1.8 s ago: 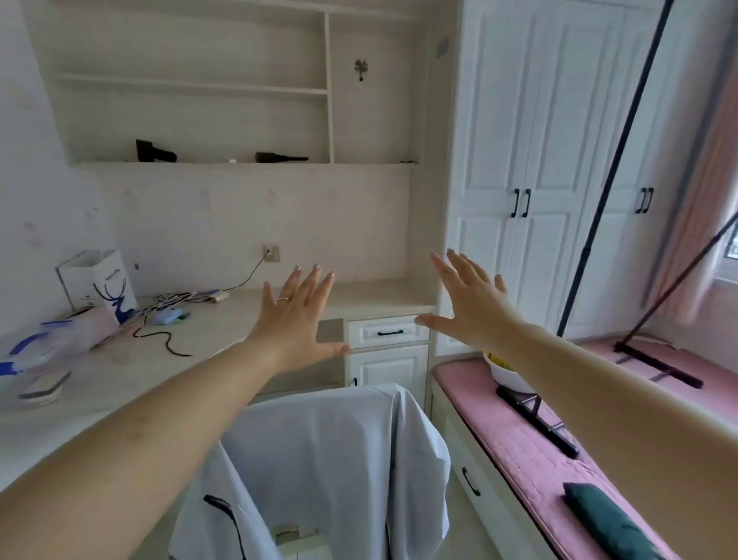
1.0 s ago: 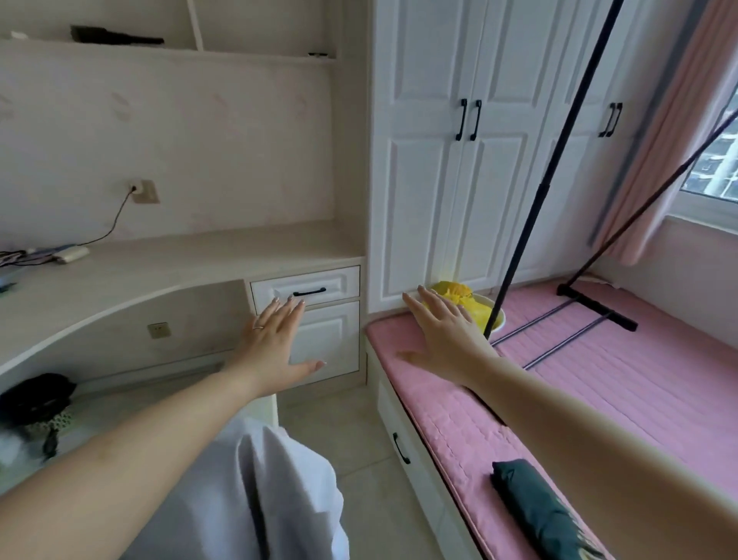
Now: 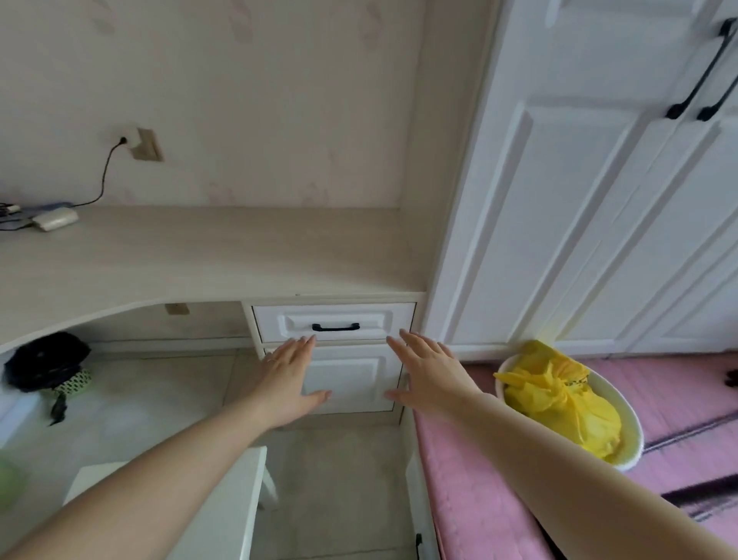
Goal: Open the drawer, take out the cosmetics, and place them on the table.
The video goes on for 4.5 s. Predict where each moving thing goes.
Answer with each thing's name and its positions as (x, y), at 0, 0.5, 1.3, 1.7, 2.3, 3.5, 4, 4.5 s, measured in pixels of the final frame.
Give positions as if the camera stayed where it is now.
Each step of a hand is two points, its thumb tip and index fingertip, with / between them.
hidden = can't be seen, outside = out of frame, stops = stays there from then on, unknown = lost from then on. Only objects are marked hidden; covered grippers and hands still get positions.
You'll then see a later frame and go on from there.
white drawer with black handle: (336, 322) (336, 322) (336, 322) (334, 324) (332, 335) (330, 381) (324, 379) (324, 379)
pink lip gloss tube: hidden hidden hidden hidden (303, 310) (303, 310) (307, 330) (312, 351)
light blue bottle with gold top: hidden hidden hidden hidden hidden (324, 347) (334, 347) (343, 347)
left hand: (334, 384)/(312, 326) (327, 325)/(316, 293) (325, 341)/(335, 320) (325, 350)/(332, 333) (325, 361)/(334, 338) (312, 416)/(332, 388) (306, 339)/(321, 331) (318, 341)/(310, 337)
right hand: (382, 388)/(388, 328) (356, 321)/(357, 295) (343, 342)/(342, 330) (339, 331)/(339, 328) (344, 356)/(338, 343) (346, 406)/(338, 393) (350, 348)/(344, 341) (362, 338)/(348, 333)

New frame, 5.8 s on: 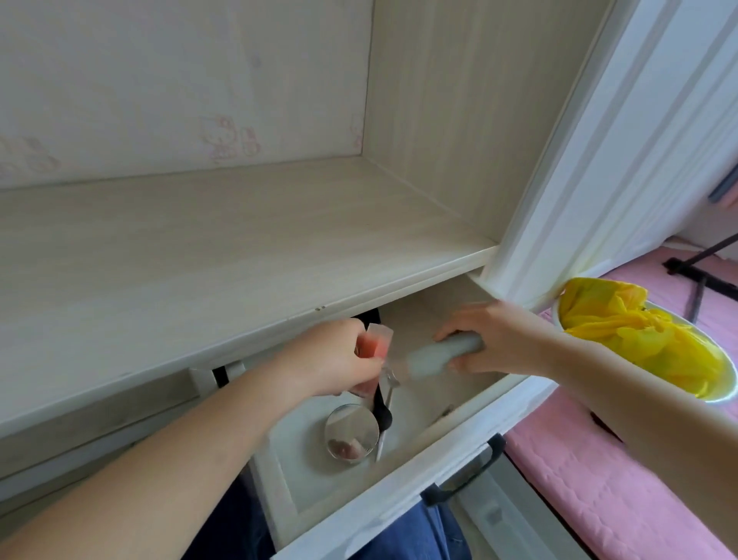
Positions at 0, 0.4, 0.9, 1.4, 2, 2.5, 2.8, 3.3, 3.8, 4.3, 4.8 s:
pink lip gloss tube: (370, 360) (263, 283) outside outside outside outside stops
light blue bottle with gold top: (436, 357) (342, 264) outside outside outside stops
round white and silver compact: (351, 433) (351, 433) (351, 433) (351, 433) (351, 433) (351, 433) (351, 433) (351, 433) (353, 432) (359, 435) (357, 409)
black powder brush: (381, 404) (381, 404) (381, 404) (381, 404) (381, 404) (381, 404) (381, 404) (381, 404) (381, 404) (382, 410) (401, 370)
left hand: (382, 358)/(366, 356) (273, 274)/(268, 272) outside outside outside outside outside (284, 293)/(293, 281) (359, 449)/(349, 406) (366, 445)/(371, 399) (375, 436)/(366, 381)
right hand: (446, 367)/(432, 342) (347, 280)/(355, 233) outside outside outside outside outside (336, 284)/(332, 256) (390, 379)/(363, 366) (379, 381)/(370, 383) (404, 366)/(390, 360)

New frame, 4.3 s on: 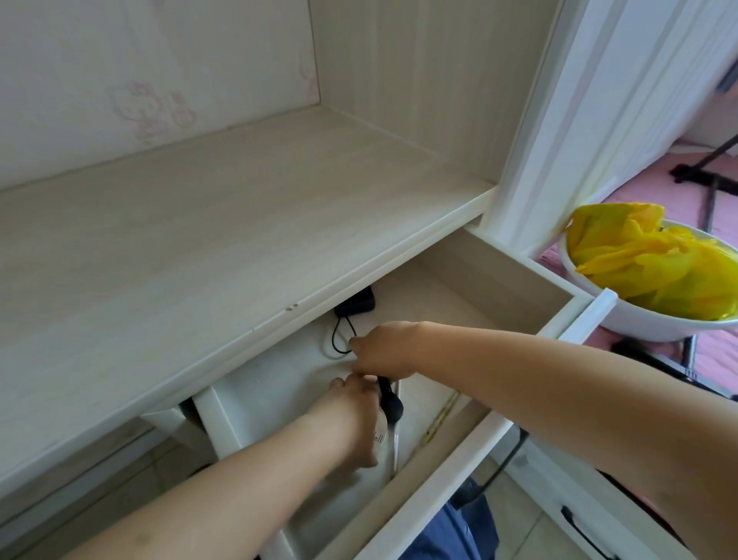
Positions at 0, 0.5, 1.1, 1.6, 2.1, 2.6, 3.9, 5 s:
round white and silver compact: (369, 430) (359, 411) (33, 309) outside outside outside hidden hidden
black powder brush: (390, 398) (403, 359) (140, 242) outside outside outside hidden hidden
thin pink eyeshadow brush: (395, 433) (395, 433) (395, 433) (395, 433) (395, 433) (395, 433) (395, 433) (368, 398)
slim gold makeup pencil: (439, 419) (439, 419) (439, 419) (439, 419) (439, 419) (439, 419) (439, 419) (429, 401)
left hand: (378, 442)/(376, 388) (385, 442)/(366, 377) (66, 332)/(51, 322) outside outside outside (413, 375)/(383, 371) (367, 391)/(361, 395)
right hand: (382, 366)/(372, 370) (406, 351)/(389, 347) (169, 262)/(165, 255) outside outside outside (445, 358)/(430, 352) (436, 371)/(429, 370)

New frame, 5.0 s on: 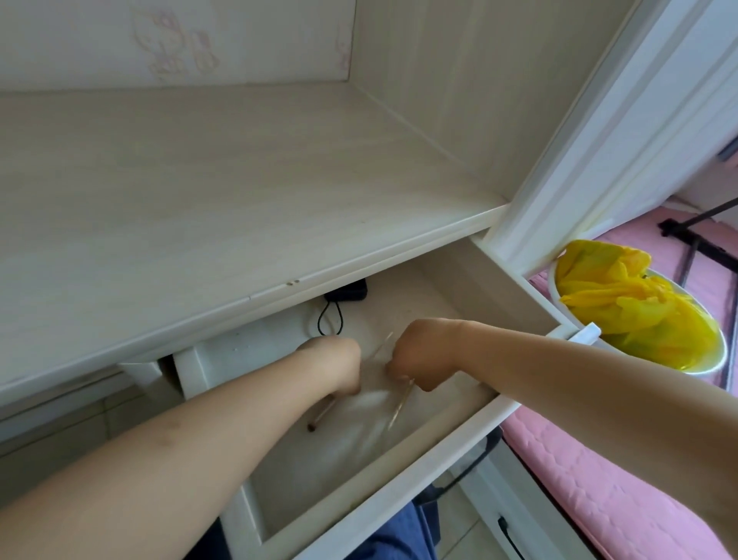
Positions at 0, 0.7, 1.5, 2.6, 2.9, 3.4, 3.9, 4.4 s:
white drawer with black handle: (447, 453) (447, 453) (447, 453) (447, 453) (447, 453) (447, 453) (437, 492) (422, 447)
thin pink eyeshadow brush: (346, 386) (326, 259) (27, 167) (41, 167) (42, 164) stops
slim gold makeup pencil: (402, 398) (378, 226) (97, 148) (92, 158) (85, 152) stops
left hand: (345, 378)/(339, 381) (332, 258)/(334, 270) (36, 158)/(49, 151) (51, 156)/(47, 149) (62, 141)/(62, 131) (291, 348)/(300, 328) (425, 553)/(442, 459) (382, 488)/(412, 431)
right hand: (415, 371)/(408, 368) (363, 264)/(359, 273) (87, 154)/(112, 173) (67, 145)/(118, 166) (106, 129)/(138, 143) (365, 348)/(351, 327) (439, 492)/(419, 457) (415, 446)/(406, 418)

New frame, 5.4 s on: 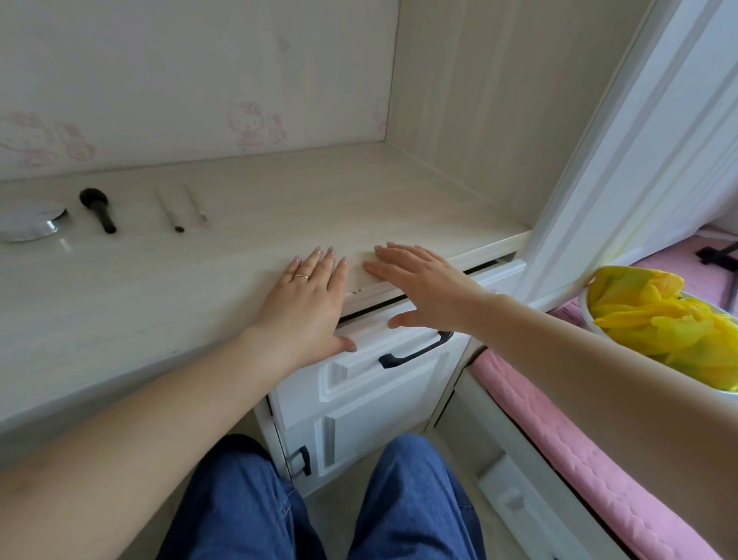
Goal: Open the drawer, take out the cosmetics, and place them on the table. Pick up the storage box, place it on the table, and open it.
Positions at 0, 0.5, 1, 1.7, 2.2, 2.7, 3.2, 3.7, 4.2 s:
left hand: (363, 339)/(346, 245) (346, 319)/(344, 248) (363, 305)/(348, 244) (306, 151)/(284, 122) (244, 77)/(203, 70) (336, 83)/(239, 81) unknown
right hand: (385, 322)/(366, 257) (380, 312)/(372, 262) (371, 307)/(369, 258) (316, 148)/(316, 114) (285, 70)/(278, 54) (374, 93)/(320, 76) unknown

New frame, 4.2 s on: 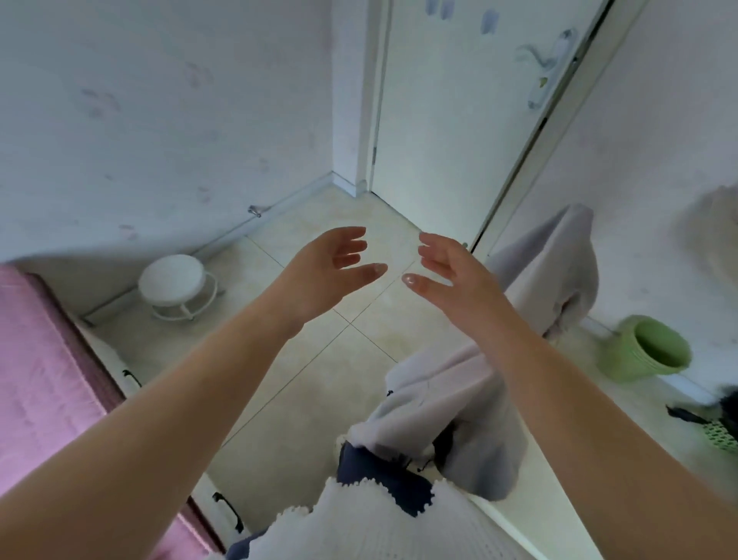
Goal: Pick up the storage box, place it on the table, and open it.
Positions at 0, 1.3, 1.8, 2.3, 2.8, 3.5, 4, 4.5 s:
clear storage box with blue handle: outside outside outside outside outside outside outside (679, 180)
left hand: (386, 261)/(368, 224) (514, 94)/(522, 89) (657, 114)/(671, 110) outside outside outside outside (690, 114)/(686, 127)
right hand: (402, 274)/(416, 229) (529, 121)/(555, 116) (665, 141)/(696, 146) outside outside outside outside outside/(730, 182)

